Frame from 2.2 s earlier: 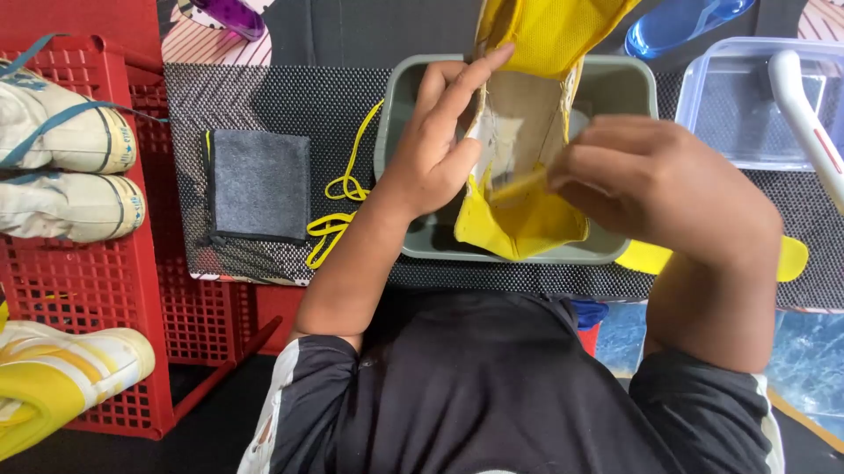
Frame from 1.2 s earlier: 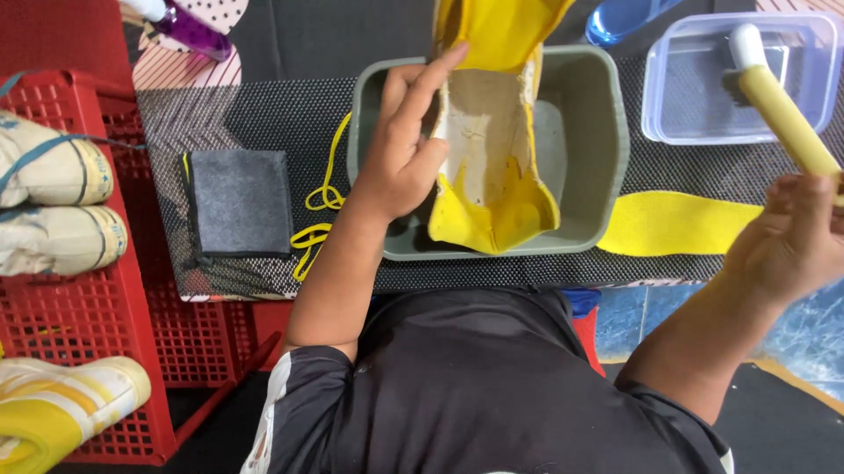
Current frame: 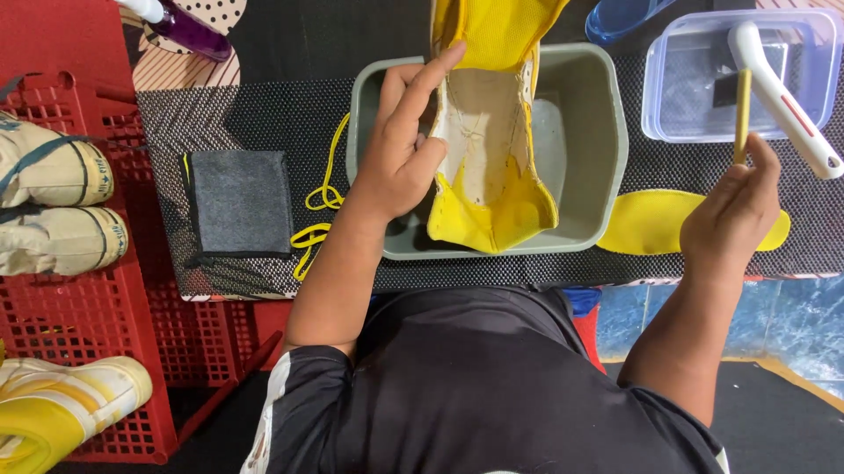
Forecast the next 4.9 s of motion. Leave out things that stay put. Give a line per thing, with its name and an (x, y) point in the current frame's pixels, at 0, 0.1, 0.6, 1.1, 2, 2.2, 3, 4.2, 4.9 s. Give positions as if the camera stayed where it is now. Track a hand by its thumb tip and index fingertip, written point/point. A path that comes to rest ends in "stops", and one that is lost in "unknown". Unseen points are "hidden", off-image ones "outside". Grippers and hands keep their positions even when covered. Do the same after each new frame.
small yellow scrubbing brush: (741, 132) (750, 126) (748, 132) (734, 136) (465, 147) (454, 168) (459, 166) (449, 144) (449, 148)
left hand: (430, 139)/(457, 51) (430, 139)/(457, 51) (428, 140)/(457, 51) (427, 140)/(456, 53) (427, 141)/(452, 52) (433, 139)/(452, 53) (430, 104)/(453, 66) (424, 102)/(445, 69) (424, 104)/(445, 69)
right hand: (747, 168)/(750, 138) (751, 167)/(759, 134) (767, 169)/(761, 138) (728, 167)/(747, 124) (451, 190)/(444, 144) (473, 199)/(456, 196) (477, 166)/(462, 175) (435, 214)/(445, 210) (425, 214)/(448, 216)

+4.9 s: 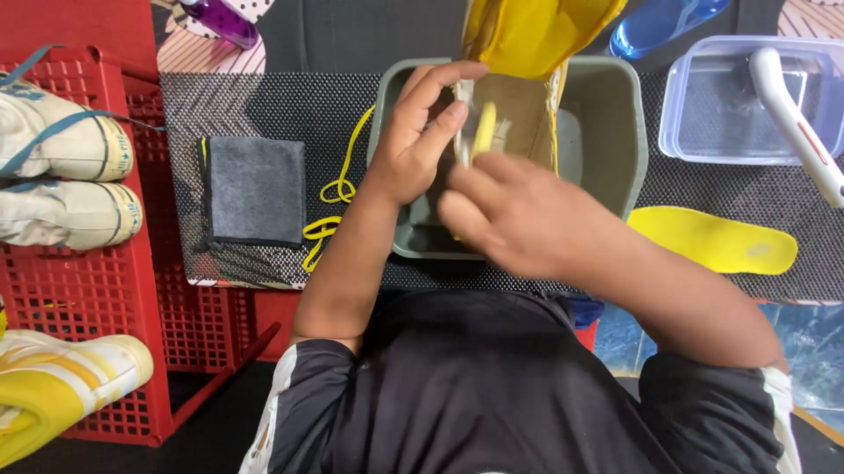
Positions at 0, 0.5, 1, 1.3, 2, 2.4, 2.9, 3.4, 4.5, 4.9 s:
small yellow scrubbing brush: (481, 147) (496, 169) (481, 166) (491, 127) (482, 180) (496, 190) (491, 144) (501, 159) (492, 128) (493, 127)
right hand: (452, 212)/(474, 216) (481, 243)/(492, 229) (466, 231)/(483, 238) (476, 184)/(494, 197) (474, 247)/(492, 256) (488, 259)/(497, 255) (482, 199)/(495, 212) (482, 218)/(508, 223) (472, 194)/(482, 197) (448, 197)/(482, 192)

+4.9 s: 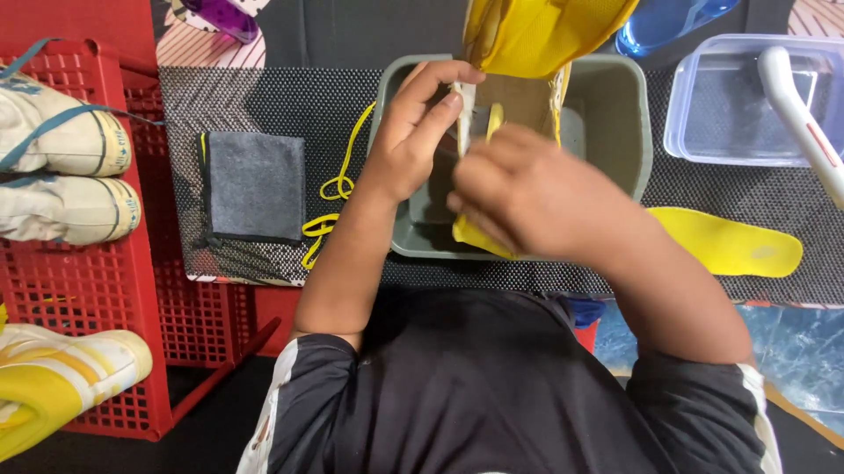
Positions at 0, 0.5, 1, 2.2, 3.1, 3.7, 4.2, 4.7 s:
small yellow scrubbing brush: (493, 129) (497, 171) (494, 124) (522, 104) (507, 104) (505, 113) (499, 148) (507, 103)
left hand: (456, 97)/(478, 80) (456, 97)/(478, 80) (451, 90)/(478, 79) (462, 90)/(460, 78) stops
right hand: (447, 200)/(481, 194) (472, 240)/(495, 235) (463, 186)/(486, 197) (509, 156)/(545, 168) (491, 147)/(531, 166) (467, 181)/(483, 176) (478, 213)/(493, 206) (480, 174)/(483, 166)

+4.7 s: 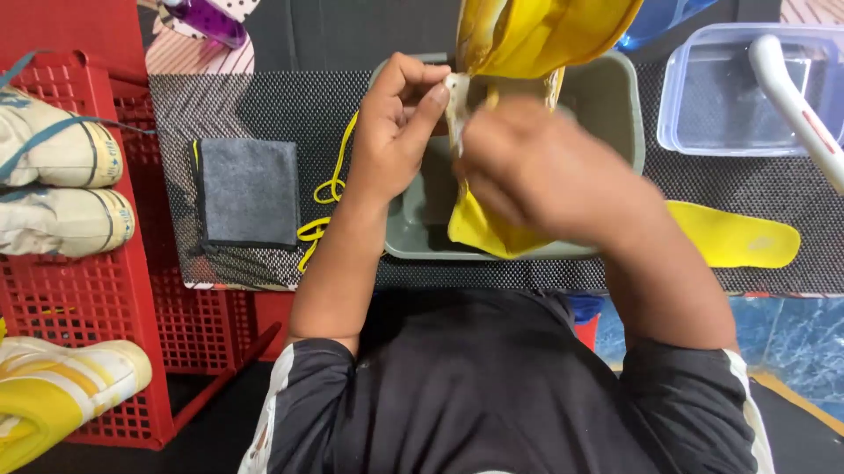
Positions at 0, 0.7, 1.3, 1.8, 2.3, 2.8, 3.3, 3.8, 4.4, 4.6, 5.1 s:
small yellow scrubbing brush: (492, 103) (474, 162) (494, 116) (484, 155) (496, 103) (471, 157) (496, 116) (525, 167) (500, 111) (490, 119) (500, 158)
left hand: (442, 88)/(445, 84) (437, 89)/(442, 85) (440, 90)/(442, 84) (439, 92)/(441, 86) (441, 89)/(444, 84) (439, 92)/(441, 87) (441, 92)/(444, 86) (474, 127)/(453, 76) (463, 116)/(446, 80) (458, 119)/(453, 79) (455, 117)/(452, 76)
right hand: (468, 175)/(471, 167) (451, 236)/(478, 234) (443, 182)/(478, 171) (453, 225)/(486, 218) (458, 158)/(483, 164) (440, 231)/(479, 221) (449, 179)/(483, 183) (552, 197)/(547, 180) (521, 157)/(498, 116) (481, 166)/(462, 125) (472, 203)/(515, 206)

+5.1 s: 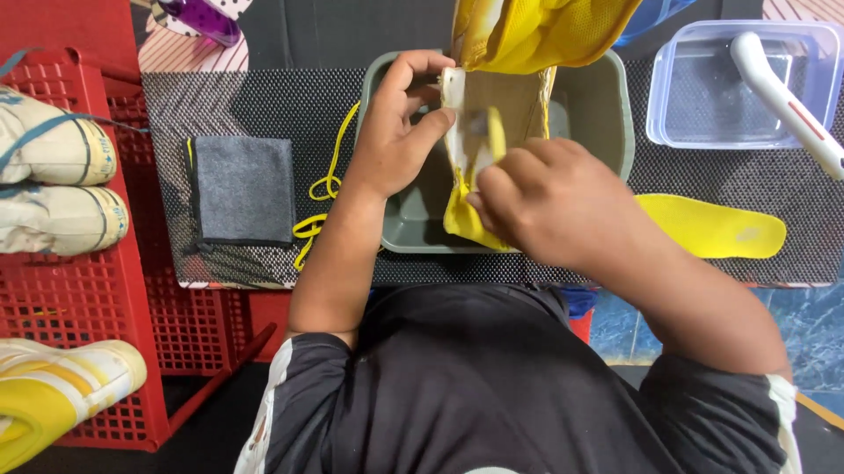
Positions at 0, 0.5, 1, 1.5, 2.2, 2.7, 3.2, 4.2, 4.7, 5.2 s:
small yellow scrubbing brush: (497, 147) (480, 183) (499, 164) (476, 196) (487, 172) (498, 129) (501, 133) hidden hidden hidden
right hand: (470, 192)/(512, 195) (453, 234)/(498, 233) (481, 216)/(507, 203) (458, 259)/(493, 245) (452, 201)/(500, 207) (466, 161)/(523, 181) (481, 164)/(515, 170) (529, 158)/(514, 167) (497, 146)/(488, 153) (511, 164)/(473, 163)

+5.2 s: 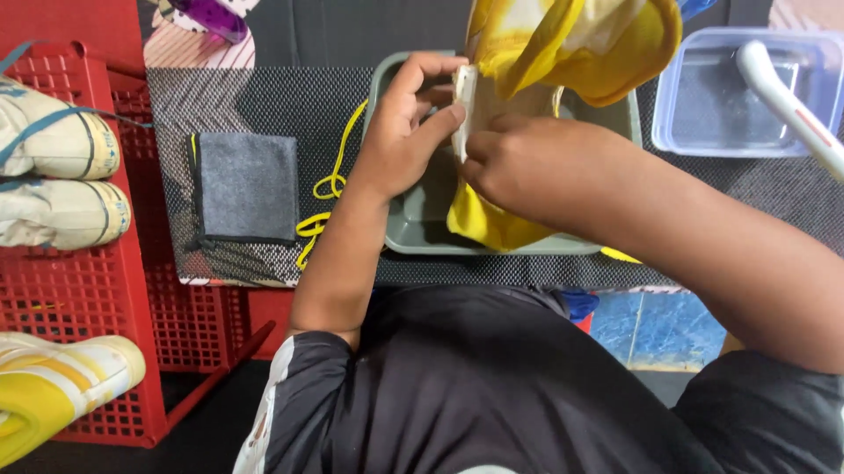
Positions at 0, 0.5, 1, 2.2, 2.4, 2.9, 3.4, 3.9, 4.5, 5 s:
left hand: (461, 107)/(463, 68) (467, 103)/(519, 102) (493, 23)/(518, 1) (496, 57)/outside (471, 74)/outside (466, 79)/outside (474, 78)/outside (488, 72)/outside (480, 72)/outside (466, 77)/outside
right hand: (520, 168)/(482, 166) (520, 188)/(494, 194) (532, 156)/(503, 163) (523, 120)/(492, 122) (522, 168)/(516, 181) (522, 121)/(514, 134) (503, 139)/(487, 143) (513, 123)/(482, 129) (519, 105)/(486, 112) (503, 163)/(492, 162)

